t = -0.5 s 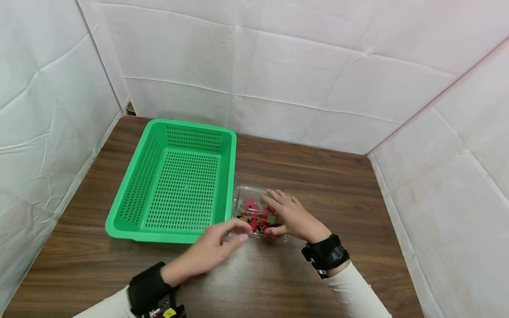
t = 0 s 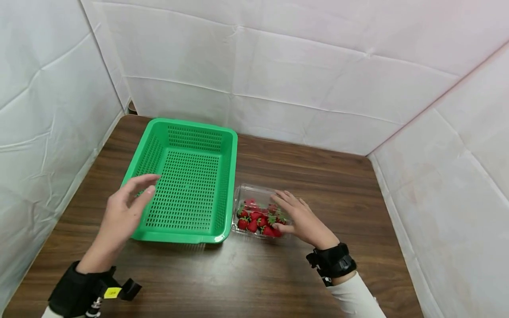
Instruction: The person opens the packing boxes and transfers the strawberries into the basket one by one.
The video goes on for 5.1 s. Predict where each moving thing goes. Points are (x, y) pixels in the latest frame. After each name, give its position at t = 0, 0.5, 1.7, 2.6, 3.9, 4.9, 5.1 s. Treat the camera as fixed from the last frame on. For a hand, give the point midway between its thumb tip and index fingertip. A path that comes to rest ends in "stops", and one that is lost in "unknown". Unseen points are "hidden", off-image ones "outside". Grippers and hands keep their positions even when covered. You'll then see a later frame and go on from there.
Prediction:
clear plastic clamshell box: (262, 212) (262, 211) (264, 193) (261, 205) stops
red strawberry: hidden (281, 221) (281, 221) (281, 221) (282, 222) (258, 201) (242, 194)
left hand: (163, 180) (129, 184) stops
right hand: (273, 209) (282, 197) (288, 189) (284, 193) (279, 223) (258, 202) (243, 195)

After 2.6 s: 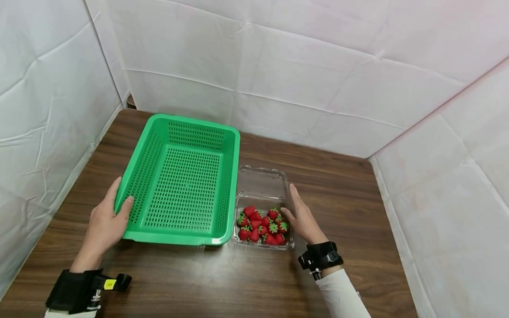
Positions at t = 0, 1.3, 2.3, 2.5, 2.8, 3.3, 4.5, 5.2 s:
red strawberry: (282, 227) (283, 225) (261, 204) (245, 196) (226, 192) (203, 193) (165, 209) (171, 218)
right hand: (286, 195) (280, 225) (260, 205) (246, 197) (226, 194) (205, 194) (168, 206) (160, 209)

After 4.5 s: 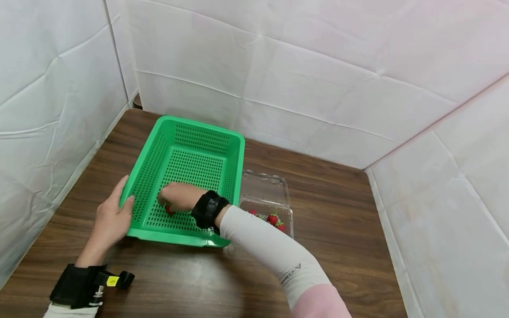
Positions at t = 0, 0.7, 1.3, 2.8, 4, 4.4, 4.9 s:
right hand: (171, 206) (163, 209) (164, 203) (252, 212) (255, 226) stops

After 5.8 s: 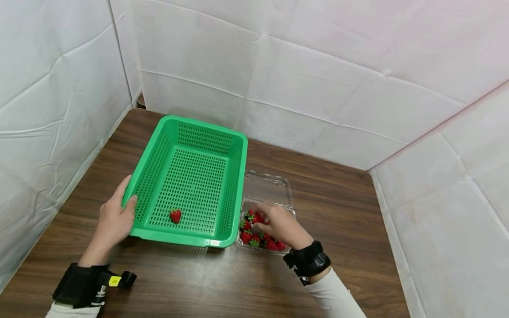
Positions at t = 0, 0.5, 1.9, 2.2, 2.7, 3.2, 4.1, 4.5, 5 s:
red strawberry: (257, 219) (246, 206) (196, 198) (192, 196) (183, 202) (183, 211) (188, 229) stops
right hand: (255, 217) (245, 206) (199, 200) (195, 200) (191, 205) (188, 210) (191, 221) (197, 222) (197, 214)

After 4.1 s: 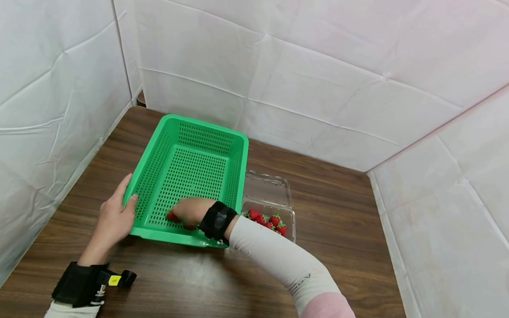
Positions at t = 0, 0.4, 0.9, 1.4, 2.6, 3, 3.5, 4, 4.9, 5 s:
red strawberry: (255, 241) (255, 241) (255, 241) (255, 241) (255, 241) (254, 238) (254, 237) (255, 231) (258, 213) (257, 208)
right hand: (192, 221) (197, 222) (198, 214) (226, 205) (256, 232) (256, 238) (254, 237) (255, 236) (252, 211) (251, 208)

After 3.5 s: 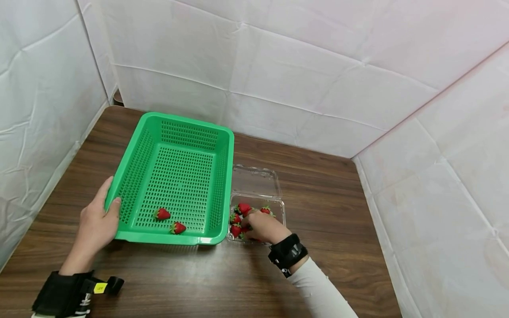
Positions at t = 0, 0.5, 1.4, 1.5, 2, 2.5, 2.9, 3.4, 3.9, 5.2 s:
red strawberry: (246, 231) (246, 225) (247, 207) (246, 202) (229, 186) (207, 186) (190, 190) (178, 196) hidden hidden
right hand: (245, 230) (247, 230) (242, 206) (241, 203) (226, 191) (203, 190) (192, 197) (183, 202) (180, 205) (180, 210)

